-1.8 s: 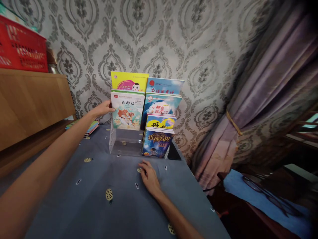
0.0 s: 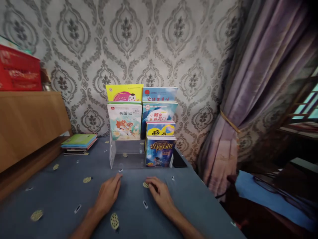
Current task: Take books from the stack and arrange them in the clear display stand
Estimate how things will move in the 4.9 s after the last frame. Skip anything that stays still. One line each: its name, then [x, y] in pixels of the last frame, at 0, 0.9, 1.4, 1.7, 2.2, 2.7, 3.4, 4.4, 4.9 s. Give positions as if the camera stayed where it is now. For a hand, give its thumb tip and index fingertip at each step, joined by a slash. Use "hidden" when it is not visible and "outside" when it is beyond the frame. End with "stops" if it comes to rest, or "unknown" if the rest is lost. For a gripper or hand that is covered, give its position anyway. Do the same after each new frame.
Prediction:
light green paperback book: [80, 139] [80, 139] [80, 139] [81, 138] [80, 139] [78, 140] [77, 166] [97, 218] [98, 211]
left hand: [118, 181]/[123, 178] [116, 179]/[120, 176] [85, 151]/[86, 151] [87, 142]/[86, 142] [84, 146]/[85, 143] [82, 149]/[81, 146] [67, 188]/[77, 179] outside [86, 206]/[88, 193]
right hand: [148, 184]/[143, 183] [148, 183]/[143, 182] [148, 183]/[143, 183] [149, 182]/[144, 182] [149, 183]/[144, 182] [149, 183]/[143, 183] [148, 185]/[142, 185] [145, 189]/[139, 188] [144, 192]/[139, 191]

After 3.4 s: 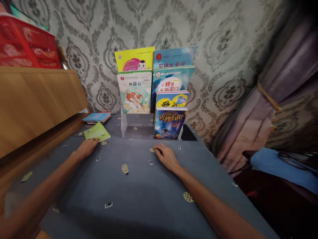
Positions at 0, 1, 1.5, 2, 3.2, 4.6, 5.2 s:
light green paperback book: [97, 133] [114, 164] [115, 164] [124, 163] [137, 168] [138, 167] [160, 172]
left hand: [92, 146]/[98, 142] [103, 199]/[122, 188] [106, 159]/[107, 151] [123, 152]/[124, 146] [127, 150]/[131, 145] [133, 151]/[139, 149] [154, 154]/[159, 150]
right hand: [156, 150]/[151, 150] [154, 153]/[149, 152] [152, 154]/[148, 154] [148, 156]/[144, 156] [148, 157]/[147, 149] [152, 153]/[148, 153] [180, 150]/[175, 146]

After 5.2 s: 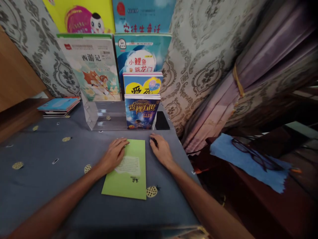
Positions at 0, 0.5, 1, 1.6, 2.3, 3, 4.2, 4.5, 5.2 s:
light green paperback book: [128, 167] [127, 166] [129, 165] [128, 164] [127, 164] [119, 168] [112, 165] stops
left hand: [122, 148]/[129, 143] [121, 148]/[128, 142] [121, 148]/[127, 143] [124, 147]/[130, 143] [137, 146]/[145, 143] [135, 177]/[139, 178] [137, 160]/[135, 154] [134, 160]/[131, 160] [134, 160]/[131, 161]
right hand: [151, 140]/[147, 136] [146, 146]/[142, 141] [144, 144]/[139, 141] [147, 144]/[141, 140] [147, 143]/[142, 139] [145, 145]/[140, 145] [143, 144]/[138, 143] [143, 143]/[138, 143] [145, 142]/[139, 140]

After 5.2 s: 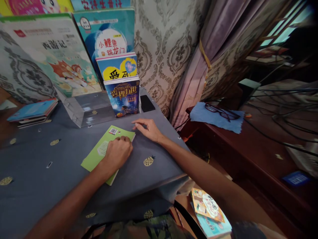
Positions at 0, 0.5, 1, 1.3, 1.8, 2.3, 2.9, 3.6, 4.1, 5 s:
light green paperback book: [109, 152] [110, 153] [113, 150] [116, 146] [114, 145] [115, 145] [114, 146] [113, 147] [114, 147] [117, 147]
left hand: [129, 142]/[126, 144] [116, 146]/[119, 139] [111, 142]/[111, 136] [113, 141]/[114, 136] [129, 168]/[132, 158] [128, 163]/[130, 158] [125, 165]/[129, 158] [101, 170]/[106, 159] [106, 156]/[105, 143] [106, 135]/[109, 131]
right hand: [135, 124]/[130, 124] [132, 133]/[130, 135] [128, 130]/[124, 131] [126, 128]/[121, 126] [126, 131]/[121, 127] [126, 133]/[122, 130] [131, 157]/[126, 146] [130, 165]/[125, 148] [130, 166]/[125, 150] [111, 146]/[108, 137]

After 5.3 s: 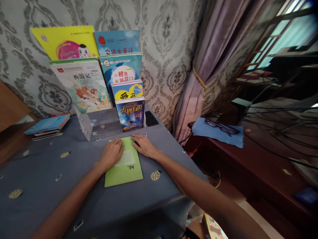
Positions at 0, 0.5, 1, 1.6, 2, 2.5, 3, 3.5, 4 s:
left hand: [122, 146]/[124, 143] [128, 141]/[131, 136] [127, 142]/[129, 132] [128, 142]/[133, 138] [128, 143]/[134, 139] [129, 143]/[135, 140] [128, 143]/[134, 140] [127, 144]/[133, 142] [120, 144]/[126, 143]
right hand: [132, 144]/[129, 139] [137, 139]/[131, 134] [137, 137]/[131, 132] [137, 139]/[132, 132] [137, 142]/[130, 137] [137, 143]/[130, 137] [136, 144]/[130, 139] [137, 148]/[130, 140] [137, 148]/[130, 141]

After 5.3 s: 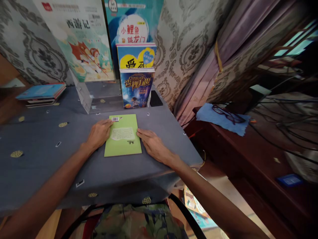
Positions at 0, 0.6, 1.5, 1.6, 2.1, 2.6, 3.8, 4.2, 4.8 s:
left hand: [108, 126]/[114, 124] [128, 154]/[132, 150] [134, 153]/[137, 149] [133, 155]/[138, 150] [134, 163]/[140, 153] [136, 164]/[141, 156] [108, 159]/[114, 150] [110, 135]/[115, 134] [116, 118]/[120, 117]
right hand: [142, 140]/[133, 135] [147, 156]/[135, 150] [150, 154]/[137, 145] [149, 156]/[135, 149] [148, 160]/[135, 153] [148, 161]/[135, 155] [142, 158]/[135, 149] [137, 138]/[133, 132] [131, 119]/[128, 115]

